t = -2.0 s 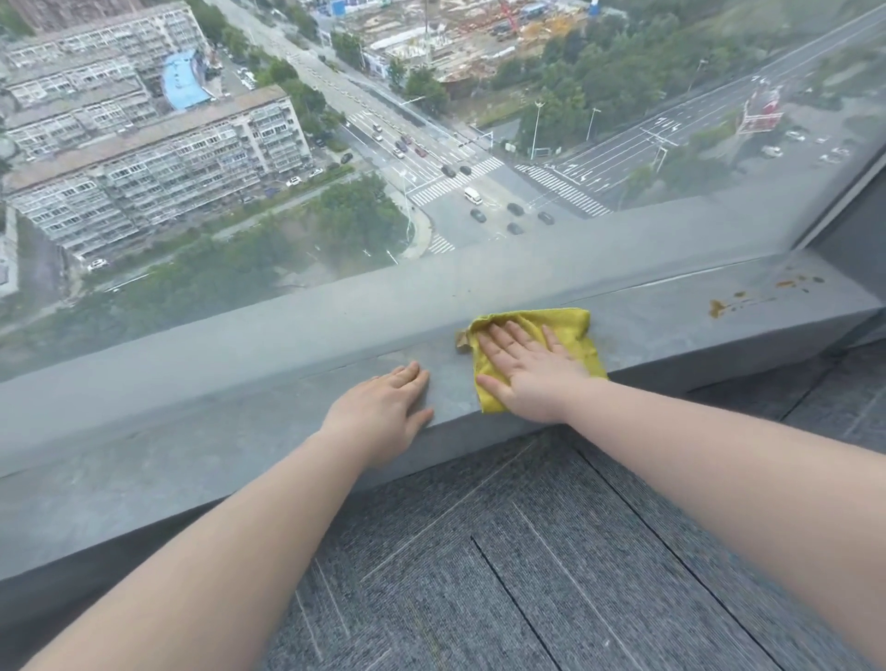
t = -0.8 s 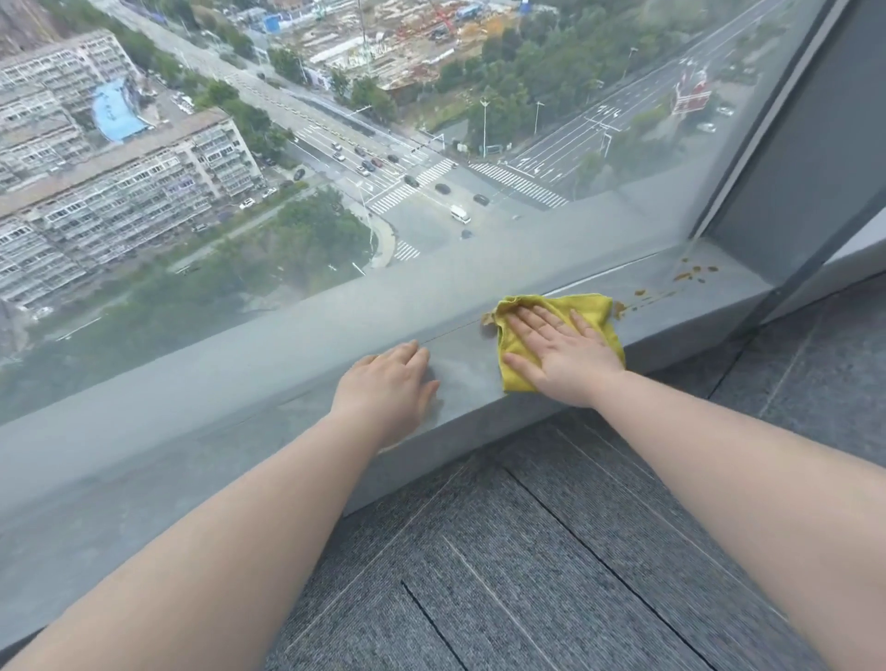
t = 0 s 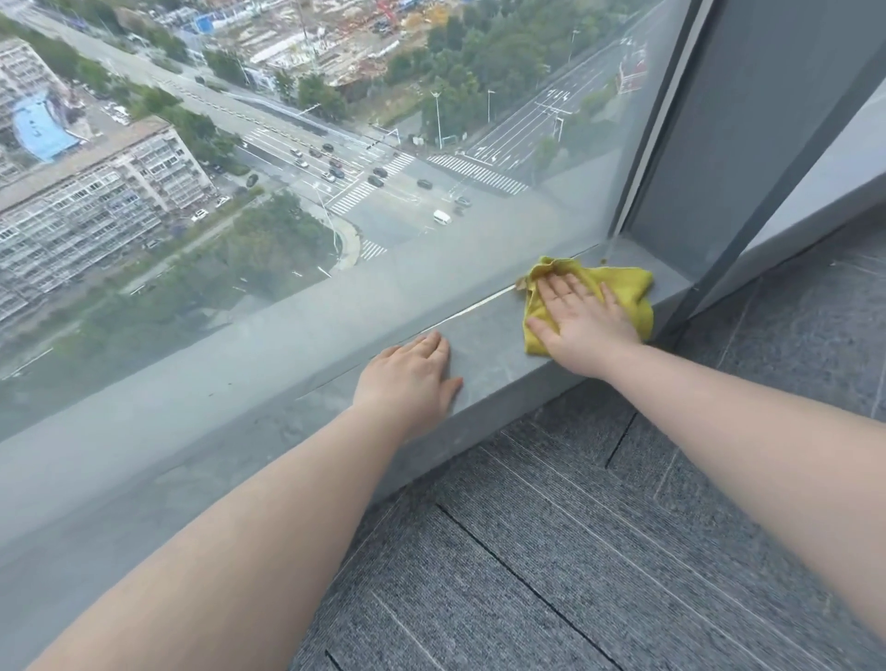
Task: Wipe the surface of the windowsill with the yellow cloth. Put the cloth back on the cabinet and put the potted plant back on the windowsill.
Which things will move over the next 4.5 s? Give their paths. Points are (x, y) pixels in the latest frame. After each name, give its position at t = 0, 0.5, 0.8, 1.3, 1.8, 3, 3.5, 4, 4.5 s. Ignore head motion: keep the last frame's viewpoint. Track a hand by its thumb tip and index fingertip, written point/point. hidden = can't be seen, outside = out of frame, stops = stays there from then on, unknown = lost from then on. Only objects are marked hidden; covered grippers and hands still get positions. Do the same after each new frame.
yellow cloth: (587, 304) (552, 325) (626, 275) (659, 263) (674, 385) hidden hidden hidden hidden
left hand: (462, 369)/(447, 323) (472, 354)/(455, 322) (532, 310)/(515, 291) (547, 298)/(526, 305) (574, 355)/(560, 344) unknown
right hand: (531, 314)/(541, 274) (504, 338)/(507, 292) (575, 280)/(584, 249) (641, 279)/(634, 254) (691, 356)/(667, 337) unknown

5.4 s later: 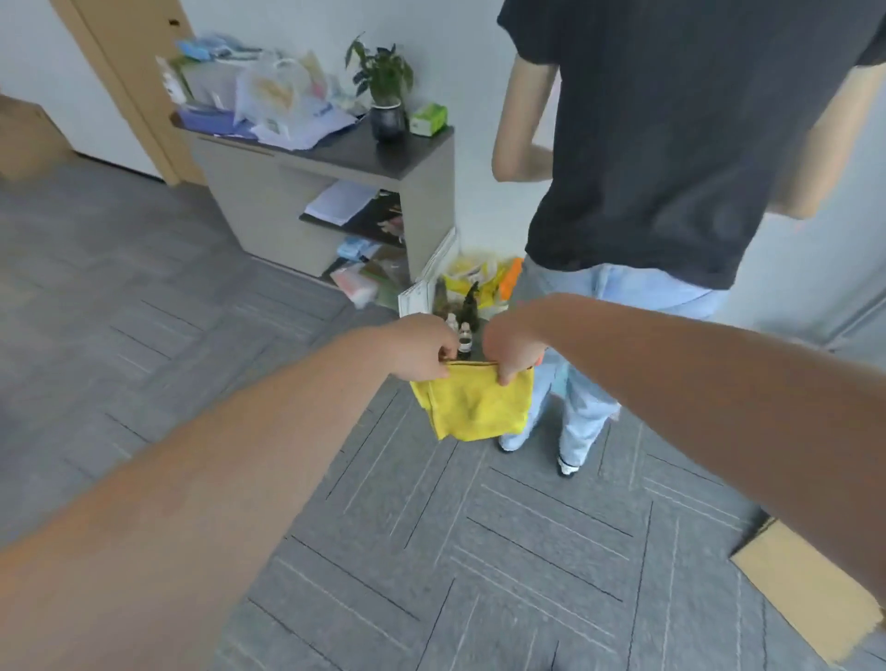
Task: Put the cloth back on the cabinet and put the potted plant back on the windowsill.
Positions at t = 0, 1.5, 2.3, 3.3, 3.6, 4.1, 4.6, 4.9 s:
yellow cloth: (473, 401) (405, 322) (395, 191) (378, 144) (375, 180) stops
left hand: (445, 368)/(428, 361) (371, 272)/(365, 259) (367, 141)/(368, 148) (349, 103)/(353, 110) (342, 145)/(341, 144) (365, 125)/(370, 113) (372, 114)/(378, 101) (377, 107)/(383, 95)
right hand: (493, 376)/(524, 368) (418, 276)/(425, 267) (401, 144)/(405, 136) (379, 108)/(378, 113) (368, 147)/(376, 154) (385, 125)/(399, 127) (377, 106)/(391, 109) (379, 99)/(392, 104)

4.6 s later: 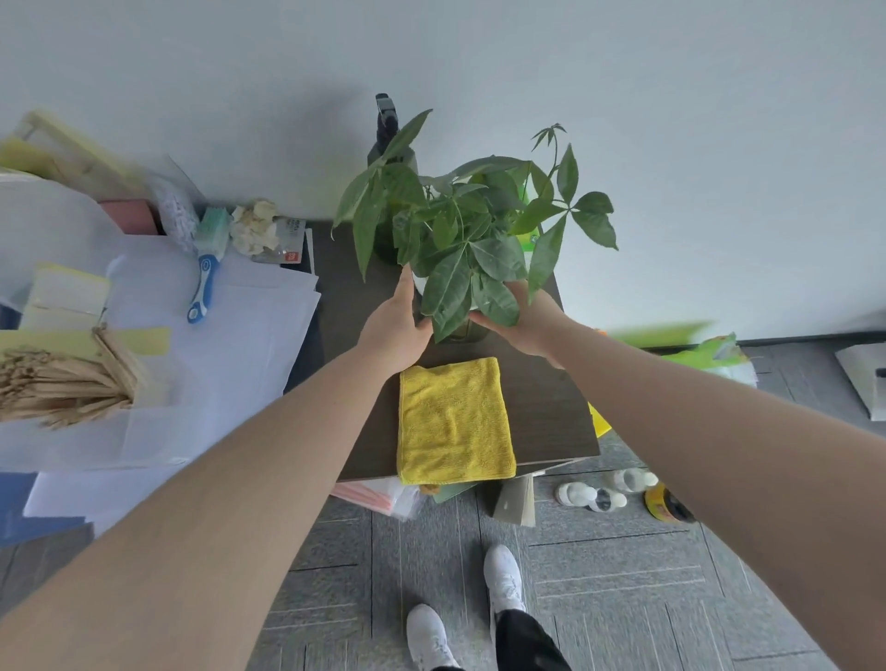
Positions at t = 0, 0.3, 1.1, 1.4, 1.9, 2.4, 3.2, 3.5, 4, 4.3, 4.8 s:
potted plant: (462, 270) (483, 262) outside outside outside hidden hidden hidden hidden hidden hidden
left hand: (429, 315)/(411, 260) (460, 311)/(438, 252) (836, 326)/(863, 227) outside outside unknown
right hand: (469, 314)/(482, 289) (487, 305)/(501, 290) outside outside outside unknown

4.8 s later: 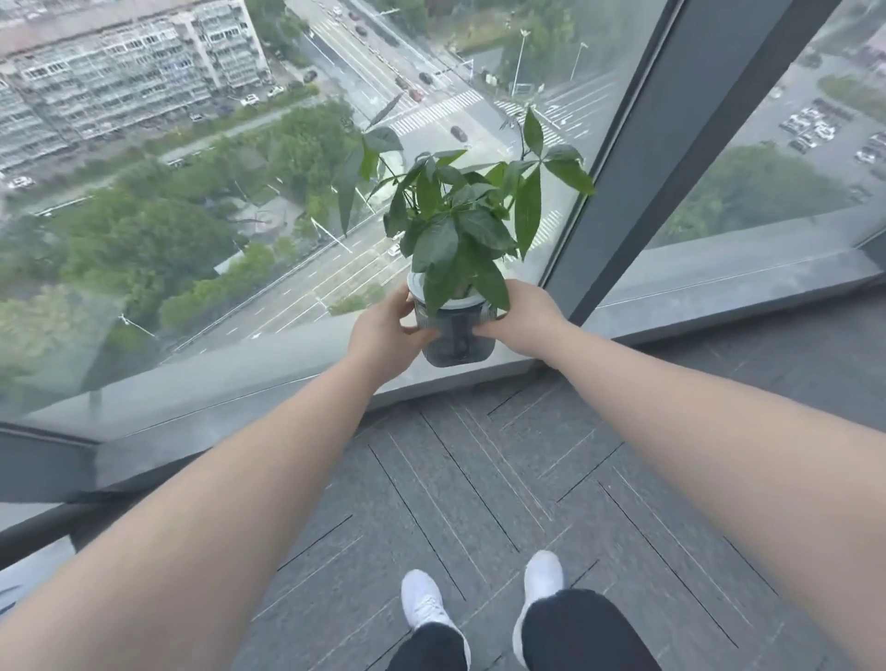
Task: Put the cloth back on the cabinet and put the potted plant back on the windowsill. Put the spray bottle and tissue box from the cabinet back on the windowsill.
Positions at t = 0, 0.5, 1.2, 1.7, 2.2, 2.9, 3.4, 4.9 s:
potted plant: (458, 270) (457, 309) (453, 338) (452, 340) (452, 345) (452, 345) (452, 345) hidden
left hand: (436, 328)/(427, 280) (446, 347)/(440, 317) (445, 361)/(437, 344) (441, 359)/(435, 347) (442, 372)/(431, 358) (431, 369)/(423, 371) (369, 321)/(355, 324) unknown
right hand: (471, 324)/(479, 301) (468, 341)/(472, 332) (461, 359)/(462, 349) (461, 358)/(461, 350) (464, 368)/(469, 361) (492, 364)/(498, 364) (462, 302)/(468, 298) unknown

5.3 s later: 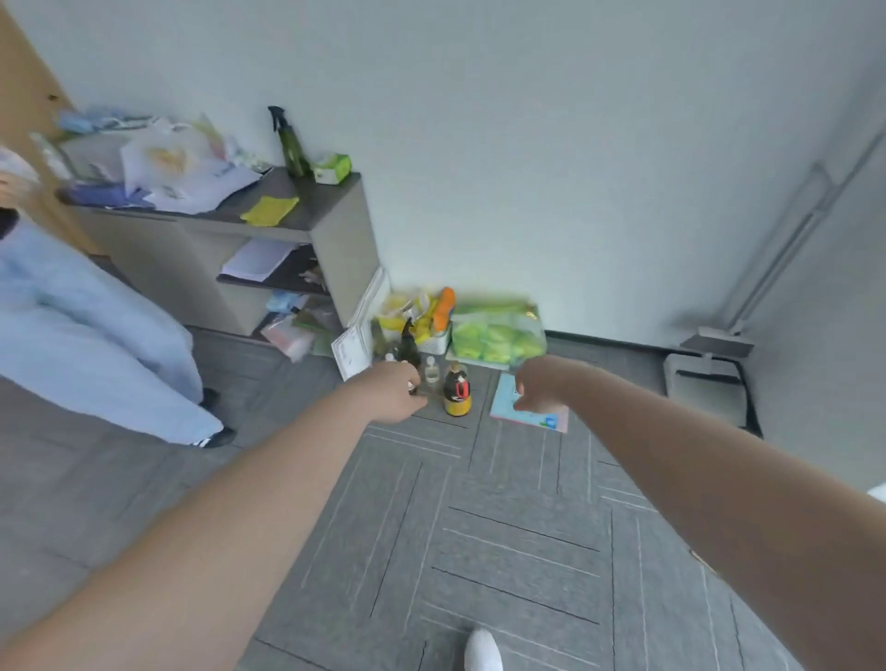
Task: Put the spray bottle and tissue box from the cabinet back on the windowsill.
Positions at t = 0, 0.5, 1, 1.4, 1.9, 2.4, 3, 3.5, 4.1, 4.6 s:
dark green spray bottle: (291, 144) (291, 144) (291, 144) (291, 144) (291, 144) (291, 144) (297, 143) (305, 145) (341, 172) (467, 234)
green tissue pack: (332, 169) (332, 169) (332, 169) (332, 169) (332, 169) (332, 169) (334, 166) (344, 175) (378, 212) (491, 297)
left hand: (427, 397)/(416, 387) (387, 317)/(370, 323) (338, 263)/(322, 265) (323, 222)/(328, 224) (296, 170)/(290, 169) (296, 148)/(277, 143) (303, 150)/(295, 147) (309, 152)/(305, 145) (338, 184)/(344, 173) (458, 250)/(475, 237)
right hand: (520, 402)/(528, 396) (442, 317)/(452, 320) (383, 270)/(395, 275) (359, 232)/(371, 236) (327, 173)/(340, 175) (302, 158)/(339, 154) (320, 171)/(347, 160) (331, 178)/(358, 172) (356, 216)/(387, 216) (472, 289)/(509, 310)

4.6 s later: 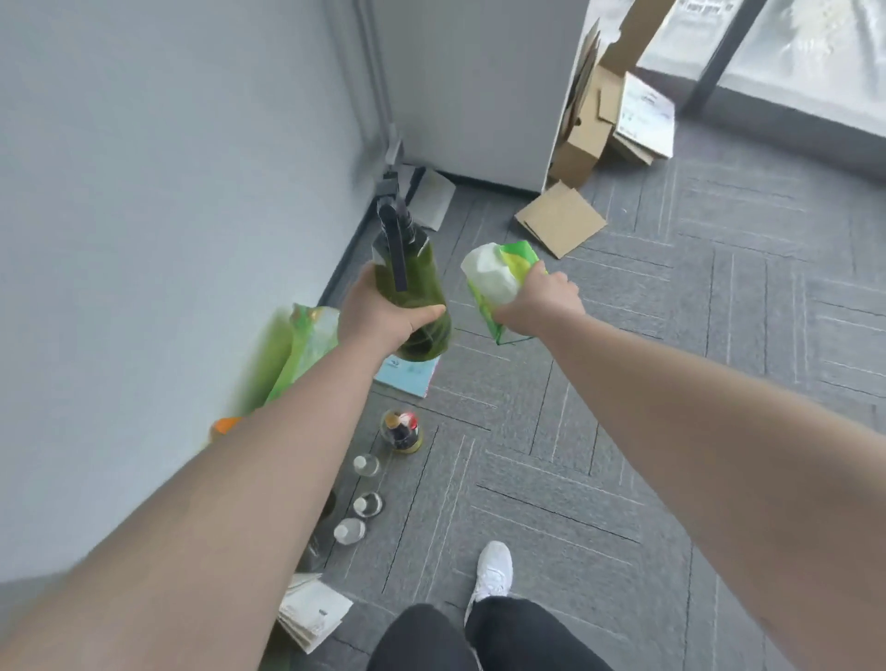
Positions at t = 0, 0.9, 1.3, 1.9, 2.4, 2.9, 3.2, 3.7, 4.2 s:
dark green spray bottle: (408, 281) outside outside outside outside outside outside (844, 66) (836, 72)
green tissue pack: (504, 288) outside outside outside outside outside outside (885, 102) (879, 112)
left hand: (447, 304)/(401, 275) (868, 19)/outside outside outside outside outside outside/(877, 25) (848, 78)/(834, 72) (837, 85)/(827, 78)
right hand: (494, 309)/(542, 265) (885, 96)/outside outside outside outside outside outside (875, 106)/outside (865, 117)/outside

